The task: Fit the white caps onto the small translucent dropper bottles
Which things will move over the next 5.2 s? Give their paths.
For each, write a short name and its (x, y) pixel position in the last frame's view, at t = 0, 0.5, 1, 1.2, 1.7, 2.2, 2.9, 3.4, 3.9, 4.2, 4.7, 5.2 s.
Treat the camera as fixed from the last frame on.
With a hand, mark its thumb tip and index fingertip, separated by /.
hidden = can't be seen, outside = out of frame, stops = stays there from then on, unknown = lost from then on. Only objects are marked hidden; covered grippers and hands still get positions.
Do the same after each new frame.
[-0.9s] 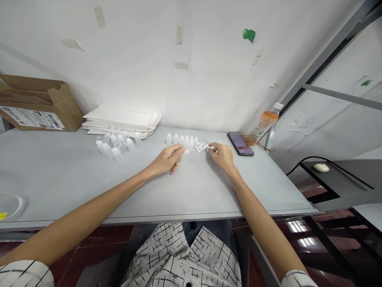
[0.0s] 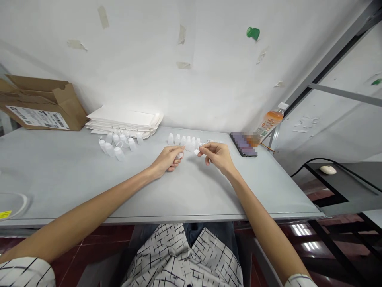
small translucent dropper bottle: (180, 155) (184, 157) (184, 160) (184, 160) (184, 159) (184, 160) (183, 160) (184, 161) (184, 161) (184, 162) (183, 163) (184, 167)
white bottle cap: (196, 151) (189, 156) (188, 160) (188, 160) (189, 159) (188, 160) (187, 161) (188, 162) (188, 161) (188, 163) (187, 166) (187, 168)
left hand: (187, 147)/(180, 157) (186, 149)/(183, 156) (188, 151)/(181, 159) (187, 152)/(182, 159) (187, 152)/(182, 159) (186, 151)/(182, 159) (188, 151)/(182, 159) (188, 151)/(182, 160) (188, 150)/(182, 159) (188, 152)/(182, 161) (185, 154)/(182, 160) (186, 157)/(182, 165)
right hand: (199, 147)/(200, 152) (192, 153)/(193, 157) (188, 162)/(186, 160) (188, 159)/(188, 164) (187, 158)/(190, 163) (187, 161)/(188, 164) (186, 160)/(193, 169) (186, 162)/(192, 165) (190, 156)/(193, 164) (188, 159)/(194, 168) (186, 159)/(195, 171) (198, 149)/(197, 155)

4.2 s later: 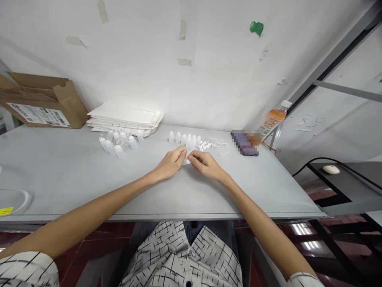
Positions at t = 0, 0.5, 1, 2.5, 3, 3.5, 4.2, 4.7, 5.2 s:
small translucent dropper bottle: (184, 160) (184, 161) (184, 165) (186, 155) (187, 155) (186, 155) (187, 156) (190, 153) (173, 157)
white bottle cap: (188, 161) (188, 164) (187, 167) (192, 153) (192, 153) (191, 154) (190, 154) (192, 152) (176, 154)
left hand: (188, 151)/(182, 159) (185, 152)/(183, 158) (186, 155)/(182, 163) (192, 154)/(192, 159) (192, 154)/(193, 160) (192, 155)/(192, 160) (191, 155)/(190, 162) (191, 153)/(190, 157) (178, 159)/(175, 154)
right hand: (189, 157)/(194, 166) (186, 157)/(195, 169) (199, 148)/(197, 153) (198, 148)/(199, 151) (197, 148)/(198, 152) (195, 150)/(197, 154) (193, 152)/(192, 156) (204, 142)/(197, 146) (210, 141)/(206, 147)

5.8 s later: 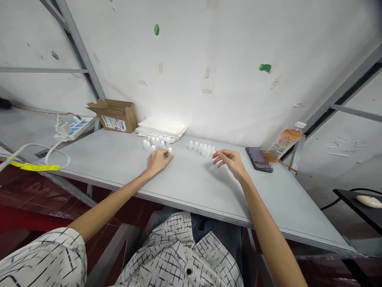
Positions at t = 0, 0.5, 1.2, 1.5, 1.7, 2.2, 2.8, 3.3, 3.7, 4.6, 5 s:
small translucent dropper bottle: (169, 152) (173, 146) stops
small translucent dropper bottle: (213, 151) (213, 151) (213, 151) (209, 150) (212, 151) (206, 158) (204, 159) (204, 162) stops
white bottle cap: (170, 150) (172, 143) stops
thin white cap tether: hidden hidden hidden hidden hidden hidden (234, 163) (226, 161) (213, 162) (212, 160) (212, 158)
left hand: (173, 155)/(167, 158) (175, 150)/(170, 154) (193, 163)/(190, 166) (203, 160)/(200, 162) (202, 161)/(200, 164) (207, 163)/(206, 157) (204, 162)/(205, 160) (205, 164)/(207, 161) (207, 168)/(210, 164) (206, 165)/(209, 161) (206, 164)/(209, 161)
right hand: (216, 152)/(214, 158) (214, 154)/(213, 160) (218, 155)/(215, 153) (209, 155)/(209, 146) (210, 155)/(209, 150) (207, 155)/(209, 157) (238, 164)/(235, 163) (226, 160)/(227, 161) (212, 162)/(214, 162) (210, 161)/(211, 162) (209, 162)/(211, 163)

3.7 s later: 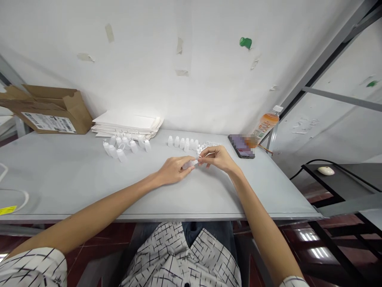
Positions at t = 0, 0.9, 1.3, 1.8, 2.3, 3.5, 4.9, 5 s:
small translucent dropper bottle: (191, 163) (190, 162) (189, 161) (189, 160) (190, 155) (183, 164) (183, 158) (184, 158)
thin white cap tether: (199, 159) (197, 158) (197, 156) (199, 153) (195, 152) (191, 163) (191, 158) (193, 159)
left hand: (193, 167)/(195, 161) (191, 164)/(193, 158) (191, 163)/(193, 158) (192, 163)/(194, 156) (193, 159)/(189, 156) (188, 160)/(183, 165) (184, 149)/(185, 156) (185, 150)/(184, 162)
right hand: (198, 161)/(200, 160) (196, 160)/(197, 160) (194, 161)/(197, 161) (193, 160)/(195, 155) (196, 154)/(193, 156) (188, 167)/(187, 165) (186, 159)/(187, 157) (186, 160)/(186, 157)

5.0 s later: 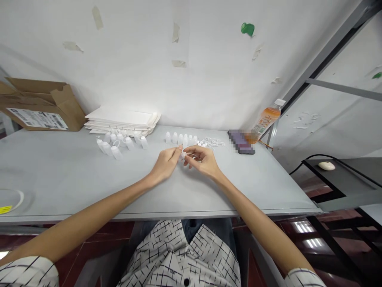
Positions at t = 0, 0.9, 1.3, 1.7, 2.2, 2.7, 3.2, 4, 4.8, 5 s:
small translucent dropper bottle: (181, 155) (181, 162) (181, 162) (186, 152) (183, 152) (184, 153) (184, 154) (181, 155) (179, 157) (178, 158)
left hand: (183, 146)/(182, 159) (180, 159)/(178, 169) (181, 158)/(178, 168) (187, 154)/(189, 150) (184, 143)/(176, 158) (187, 150)/(187, 156) (189, 156)/(190, 153) (183, 156)/(186, 152) (184, 156)/(183, 161) (183, 156)/(182, 163)
right hand: (183, 157)/(183, 154) (183, 164)/(188, 163) (184, 163)/(189, 162) (192, 149)/(195, 152) (190, 153)/(188, 150) (188, 154)/(189, 154) (189, 155)/(190, 154) (203, 143)/(201, 145) (203, 151)/(197, 147) (203, 151)/(199, 151)

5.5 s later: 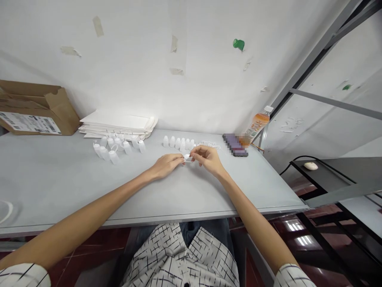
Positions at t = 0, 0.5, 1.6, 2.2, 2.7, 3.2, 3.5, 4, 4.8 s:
thin white cap tether: (189, 162) (191, 163) (192, 167) (192, 166) (189, 164) (185, 157) (183, 153) (180, 154) (182, 156)
left hand: (184, 158)/(182, 167) (181, 160)/(187, 158) (185, 163)/(186, 157) (188, 160)/(187, 159) (188, 162)/(188, 162) (188, 156)/(187, 167) (187, 156)/(187, 154) (183, 155)/(183, 156) (184, 157)/(183, 158)
right hand: (192, 153)/(193, 155) (189, 157)/(190, 157) (188, 156)/(189, 163) (193, 150)/(190, 156) (189, 155)/(192, 164) (190, 153)/(192, 165) (189, 153)/(193, 167) (186, 159)/(187, 164) (184, 161)/(192, 169)

